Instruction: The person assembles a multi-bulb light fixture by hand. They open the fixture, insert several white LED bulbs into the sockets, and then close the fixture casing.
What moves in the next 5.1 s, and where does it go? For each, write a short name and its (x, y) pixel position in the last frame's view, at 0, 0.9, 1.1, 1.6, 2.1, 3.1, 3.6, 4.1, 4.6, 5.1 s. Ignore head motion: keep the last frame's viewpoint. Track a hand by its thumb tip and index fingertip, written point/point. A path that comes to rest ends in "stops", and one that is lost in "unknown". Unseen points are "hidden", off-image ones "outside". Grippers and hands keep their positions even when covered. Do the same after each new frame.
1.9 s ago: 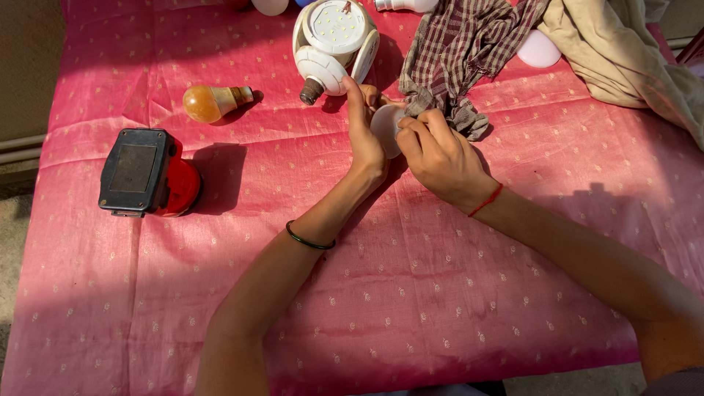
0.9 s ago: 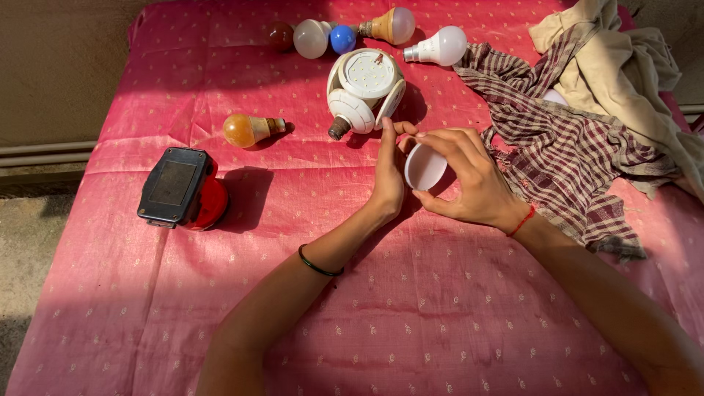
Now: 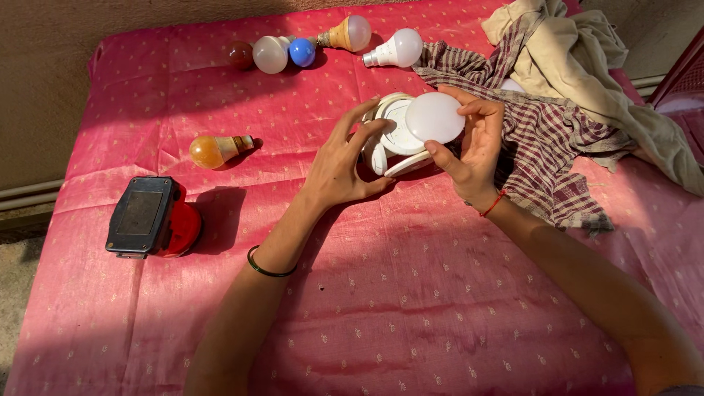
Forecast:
white folding multi-panel LED fixture: (400, 134) (404, 146) (406, 144) (403, 147) (411, 140) (414, 141) (416, 143) (410, 143) (418, 143) (417, 140)
round white diffuser cover: (435, 118) (408, 132) (408, 131) (405, 134) (411, 125) (412, 126) (418, 130) (403, 120) (422, 131) (423, 128)
left hand: (388, 181)/(386, 122) (406, 191)/(402, 119) (406, 193)/(401, 119) (406, 197)/(398, 119) (391, 152)/(388, 111) (388, 134)/(407, 106) (389, 138)/(407, 113) (381, 143)/(389, 111) (401, 137)/(410, 116) (399, 139)/(418, 115)
right hand: (428, 143)/(462, 113) (389, 180)/(409, 113) (390, 181)/(410, 112) (393, 184)/(411, 115) (450, 123)/(436, 94) (425, 129)/(418, 119) (432, 123)/(417, 107) (425, 132)/(430, 111) (439, 122)/(425, 112) (438, 123)/(438, 120)

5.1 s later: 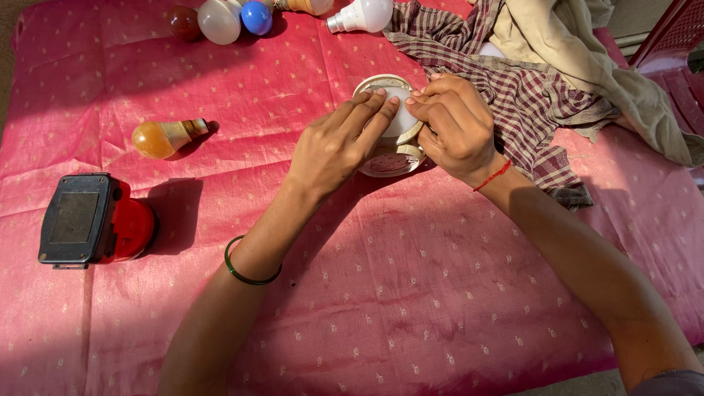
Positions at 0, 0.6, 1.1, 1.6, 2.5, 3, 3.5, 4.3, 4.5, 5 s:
white folding multi-panel LED fixture: (389, 128) (389, 139) (373, 145) (384, 127) (396, 89) (381, 89) (394, 115) (396, 144) (397, 145) (401, 149)
maroon checkered cloth: (519, 99) (519, 99) (505, 132) (500, 150) (548, 154) stops
round white diffuser cover: (396, 113) (391, 117) (366, 127) (375, 105) (395, 57) (391, 49) (417, 75) hidden hidden hidden
round white diffuser cover: (491, 49) (491, 49) (491, 49) (491, 49) (559, 37) (485, 39) (463, 43) (404, 111) stops
left hand: (371, 125)/(391, 97) (376, 115)/(391, 90) (356, 168)/(374, 71) (368, 171)/(372, 86) (383, 153)/(355, 71) (368, 123)/(346, 46) (375, 144)/(380, 52) (385, 131)/(418, 78) (388, 123)/(412, 83) (380, 113)/(398, 81)
right hand: (413, 106)/(413, 103) (394, 133)/(411, 106) (451, 108)/(463, 77) (511, 78)/(494, 84) (541, 51)/(556, 15) (463, 84)/outside (442, 94)/outside (390, 167)/(411, 102) (406, 140)/(421, 94) (422, 121)/(414, 96)

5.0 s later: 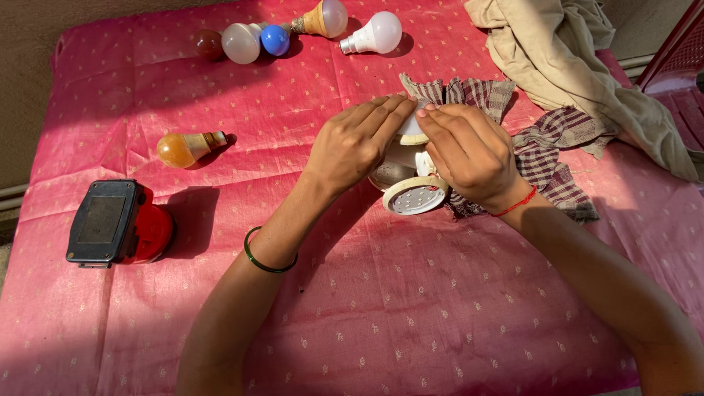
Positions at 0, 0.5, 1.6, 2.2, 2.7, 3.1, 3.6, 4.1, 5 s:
white folding multi-panel LED fixture: (409, 160) (413, 160) (416, 161) (390, 141) (310, 128) (350, 141) (357, 150) (359, 153) (366, 151)
round white diffuser cover: (414, 122) (420, 130) (417, 123) (356, 107) (303, 162) (321, 159) (342, 179) (348, 186) (353, 187)
round white diffuser cover: hidden hidden hidden hidden (428, 135) (443, 100) (397, 138) (391, 136) (399, 134)
left hand: (390, 126)/(406, 97) (398, 130)/(412, 105) (395, 127)/(399, 108) (362, 108)/(333, 95) (345, 116)/(336, 95) (402, 131)/(390, 105) (417, 149)/(405, 116) (418, 157)/(407, 119) (424, 162)/(410, 113)
right hand: (430, 133)/(421, 110) (440, 138)/(428, 106) (424, 138)/(428, 119) (434, 146)/(429, 91) (429, 147)/(430, 110) (461, 105)/(476, 98) (402, 170)/(403, 117) (393, 204)/(401, 114) (409, 169)/(409, 107)

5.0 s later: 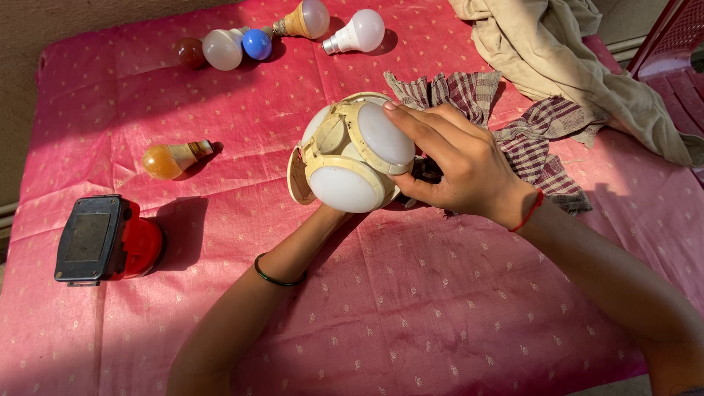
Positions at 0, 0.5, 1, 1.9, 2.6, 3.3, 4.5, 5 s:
white folding multi-panel LED fixture: (352, 152) (395, 164) (383, 171) (393, 171) (405, 173) (384, 125) (393, 161) (426, 174)
maroon checkered cloth: (523, 148) (523, 148) (523, 148) (523, 148) (523, 148) (523, 148) (497, 165) (515, 126)
round white diffuser cover: (343, 188) (384, 179) (348, 193) (360, 189) (367, 196) (341, 94) (343, 106) (370, 117)
round white diffuser cover: (385, 132) (434, 92) (393, 132) (409, 128) (421, 137) (395, 159) (427, 129) hidden
left hand: (414, 159)/(397, 110) (352, 134)/(364, 95) (377, 137)/(396, 104) (375, 134)/(378, 113) (386, 142)/(391, 123) (384, 134)/(366, 145) (367, 102)/(356, 109) (370, 92)/(407, 119)
right hand: (396, 168)/(391, 105) (458, 105)/(456, 69) (416, 144)/(412, 115) (432, 128)/(429, 112) (415, 138)/(434, 115) (398, 156)/(420, 109) (483, 113)/(489, 107) (419, 167)/(411, 159)

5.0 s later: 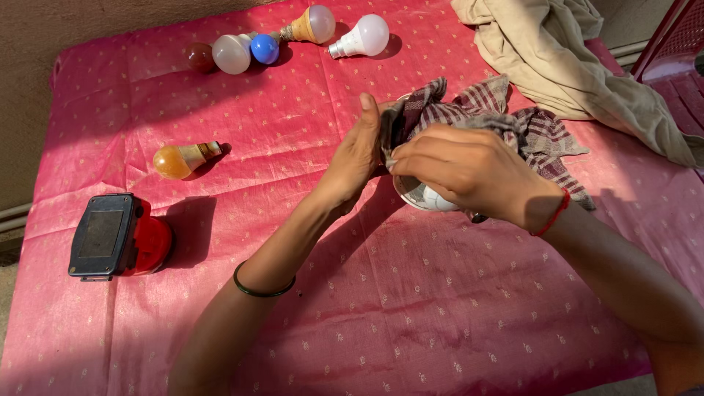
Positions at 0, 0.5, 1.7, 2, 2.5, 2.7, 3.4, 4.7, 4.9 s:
white folding multi-panel LED fixture: (424, 176) (434, 161) (391, 108) (378, 98) (387, 109) (393, 111) (413, 144) (397, 136) (397, 136)
maroon checkered cloth: (500, 126) (470, 127) (512, 153) (508, 151) (512, 152) (510, 152) (488, 174) (530, 161) (534, 159)
round white diffuser cover: hidden hidden hidden hidden hidden hidden (418, 96) (391, 92) (390, 92)
round white diffuser cover: (368, 120) (396, 132) (373, 147) (372, 150) (369, 154) (371, 157) (371, 120) hidden hidden
round white diffuser cover: hidden hidden (412, 142) (395, 122) (430, 117) (434, 126) (403, 184) hidden hidden
left hand: (367, 96)/(405, 121) (417, 123)/(416, 113) (415, 179)/(380, 84) (389, 141)/(344, 80) (397, 162)/(371, 103) (398, 169)/(381, 110) (392, 153)/(387, 117) (383, 159)/(374, 131) (384, 164)/(370, 132)
right hand: (415, 169)/(406, 161) (473, 91)/(469, 88) (381, 173)/(433, 100) (384, 190)/(360, 167) (405, 157)/(393, 139) (393, 172)/(397, 165) (472, 130)/(472, 116) (423, 144)/(410, 127) (431, 142)/(420, 126)

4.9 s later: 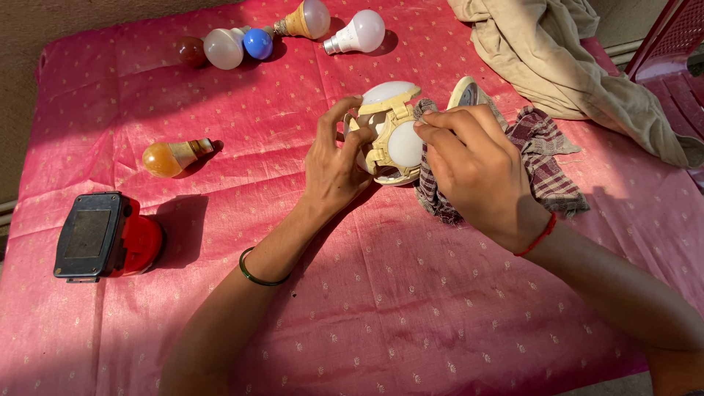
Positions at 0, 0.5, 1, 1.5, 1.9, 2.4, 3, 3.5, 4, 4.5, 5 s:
white folding multi-panel LED fixture: (396, 136) (394, 127) (396, 137) (397, 147) (368, 142) (374, 139) (383, 154) (351, 126) (334, 116) (363, 129) (390, 135)
maroon checkered cloth: (533, 160) (511, 163) (485, 175) (486, 173) (507, 159) (510, 169) (517, 164) (508, 160) (508, 167) (507, 160) (517, 163)
round white diffuser cover: (389, 92) (374, 85) (400, 93) (430, 126) (389, 132) (388, 142) (394, 161) (340, 112) (312, 86) (367, 116) (380, 109)
round white diffuser cover: hidden (354, 151) (353, 135) (379, 120) (350, 105) (351, 110) (368, 121) hidden hidden hidden hidden
round white diffuser cover: hidden (405, 169) (382, 178) hidden hidden hidden hidden hidden hidden hidden hidden
left hand: (382, 164)/(369, 132) (381, 160)/(357, 119) (358, 149)/(361, 97) (364, 120)/(336, 61) (389, 172)/(347, 84) (382, 181)/(358, 91) (384, 197)/(374, 108) (335, 150)/(321, 88) (281, 107)/(324, 97) (352, 147)/(335, 90) (361, 139)/(360, 112)
right hand: (430, 143)/(420, 126) (417, 218)/(422, 213) (496, 107)/(483, 82) (476, 166)/(453, 153) (413, 182)/(405, 165) (452, 123)/(458, 106) (423, 158)/(417, 139) (403, 176)/(394, 165) (448, 120)/(446, 113) (422, 139)/(420, 128) (400, 154)/(394, 144)

